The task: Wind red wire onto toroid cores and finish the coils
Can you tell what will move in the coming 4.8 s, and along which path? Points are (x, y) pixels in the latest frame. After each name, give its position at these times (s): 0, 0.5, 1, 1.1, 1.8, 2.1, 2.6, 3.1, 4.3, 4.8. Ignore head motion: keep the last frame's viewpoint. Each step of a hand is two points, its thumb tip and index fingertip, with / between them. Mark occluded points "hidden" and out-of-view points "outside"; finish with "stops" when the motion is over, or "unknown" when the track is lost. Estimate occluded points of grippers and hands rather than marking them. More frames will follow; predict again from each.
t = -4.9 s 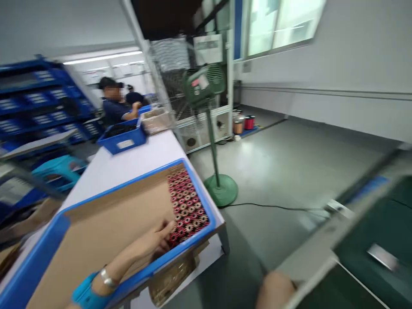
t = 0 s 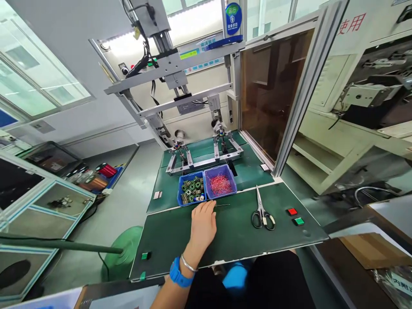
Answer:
green toroid core: (243, 246) (219, 239) (200, 254) (201, 254) (203, 254) (205, 254) (204, 255) (193, 249) (201, 255) (201, 256)
thin metal pick tool: (218, 205) (221, 231) (200, 244) (199, 243) (200, 244) (204, 246) (196, 245) (212, 269) (204, 264) (205, 264)
left hand: (214, 213)/(220, 205) (219, 241)/(220, 236) (201, 257)/(200, 251) (202, 258)/(201, 251) (201, 254)/(204, 247) (203, 256)/(205, 251) (202, 256)/(205, 249) (193, 252)/(193, 242) (203, 256)/(203, 250) (202, 258)/(202, 252)

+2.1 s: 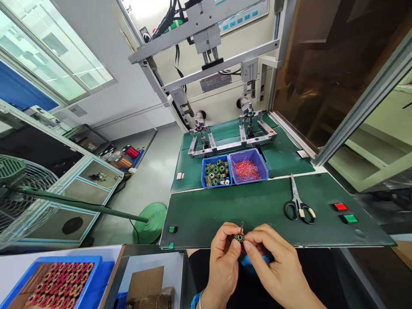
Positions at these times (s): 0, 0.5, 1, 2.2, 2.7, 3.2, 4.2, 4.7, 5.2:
green toroid core: (239, 238) (238, 238) (225, 231) (233, 237) (233, 238) (229, 234) (232, 236) stops
thin metal pick tool: (242, 230) (233, 228) (251, 254) (243, 249) (243, 249) (243, 243) (244, 244) (245, 244) (246, 247)
left hand: (238, 239)/(238, 234) (238, 239)/(239, 232) (227, 234)/(224, 224) (235, 239)/(234, 233) (234, 240)/(233, 234) (228, 235)/(227, 228) (232, 238)/(231, 230) (234, 239)/(230, 231) (235, 240)/(229, 233)
right hand: (248, 241)/(245, 247) (244, 242)/(241, 248) (262, 266)/(251, 263) (246, 252)/(233, 242) (247, 253)/(233, 246) (248, 248)/(234, 240) (247, 250)/(232, 238) (249, 249)/(233, 239) (250, 253)/(235, 243)

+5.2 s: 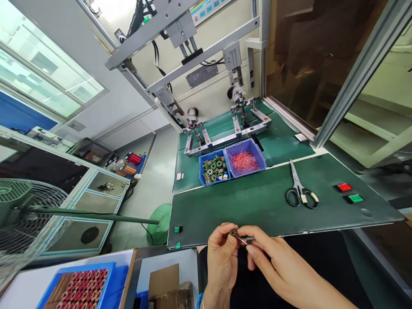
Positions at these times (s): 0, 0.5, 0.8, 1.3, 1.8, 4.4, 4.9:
green toroid core: (234, 233) (233, 230) (233, 231) (238, 232) (232, 233) (191, 223) (224, 223)
thin metal pick tool: (244, 241) (242, 239) (243, 240) (248, 239) (246, 242) (186, 215) (225, 215)
left hand: (235, 235)/(229, 228) (232, 233)/(231, 225) (233, 234)/(233, 227) (238, 236)/(235, 229) (235, 234)/(233, 228) (195, 220)/(197, 225) (224, 223)/(228, 222)
right hand: (251, 246)/(236, 238) (249, 243)/(233, 232) (250, 245)/(234, 232) (254, 242)/(236, 234) (254, 244)/(241, 220) unknown

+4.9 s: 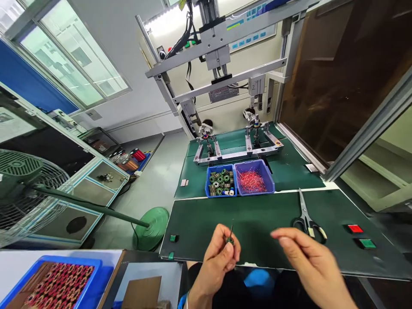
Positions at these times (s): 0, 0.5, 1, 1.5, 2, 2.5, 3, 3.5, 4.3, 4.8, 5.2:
green toroid core: (229, 242) (239, 249) (238, 250) (239, 250) (236, 247) (233, 243) (235, 246) (233, 246) (234, 241) stops
thin metal pick tool: (230, 233) (242, 239) (244, 242) (244, 244) (234, 242) (253, 257) (248, 265) (247, 265) (245, 255) (249, 258) (250, 257)
left hand: (230, 242)/(232, 241) (236, 248)/(243, 254) (240, 253)/(241, 249) (238, 250)/(243, 248) (237, 248)/(240, 244) (233, 243)/(238, 239) (235, 245)/(242, 244) (235, 245)/(241, 246) (232, 241)/(237, 240) (235, 242)/(239, 241) (236, 242)/(237, 242)
right hand: (288, 240)/(278, 240) (247, 249)/(243, 251) (255, 244)/(251, 252) (249, 260)/(248, 274) (246, 264)/(252, 278) (262, 271)/(243, 254) (257, 274)/(238, 246) (255, 274)/(236, 247) (255, 269)/(237, 236) (259, 268)/(240, 236) (257, 264)/(237, 239)

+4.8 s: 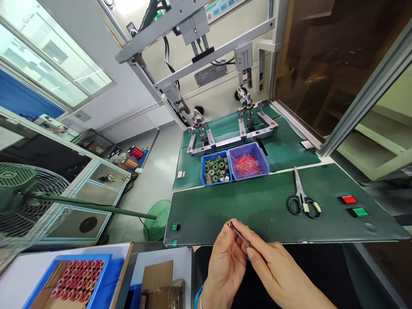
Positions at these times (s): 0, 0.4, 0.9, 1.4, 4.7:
green toroid core: (230, 224) (231, 225) (232, 225) (241, 235) (213, 228)
thin metal pick tool: (243, 239) (244, 237) (249, 240) (247, 242) (212, 218)
left hand: (229, 225)/(234, 224) (230, 225)/(232, 225) (231, 226)/(235, 224) (241, 233)/(241, 231) (208, 222)/(219, 227)
right hand: (253, 247)/(233, 220) (251, 244)/(232, 222) (255, 244)/(236, 222) (248, 245)/(239, 219) (274, 222)/(264, 217)

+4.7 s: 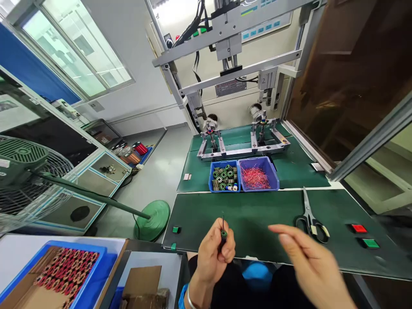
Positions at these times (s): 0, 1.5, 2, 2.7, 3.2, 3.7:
green toroid core: (223, 234) hidden (306, 255) (262, 250) (255, 250) (244, 242)
thin metal pick tool: (223, 224) hidden (305, 242) (260, 240) (255, 243) (266, 266)

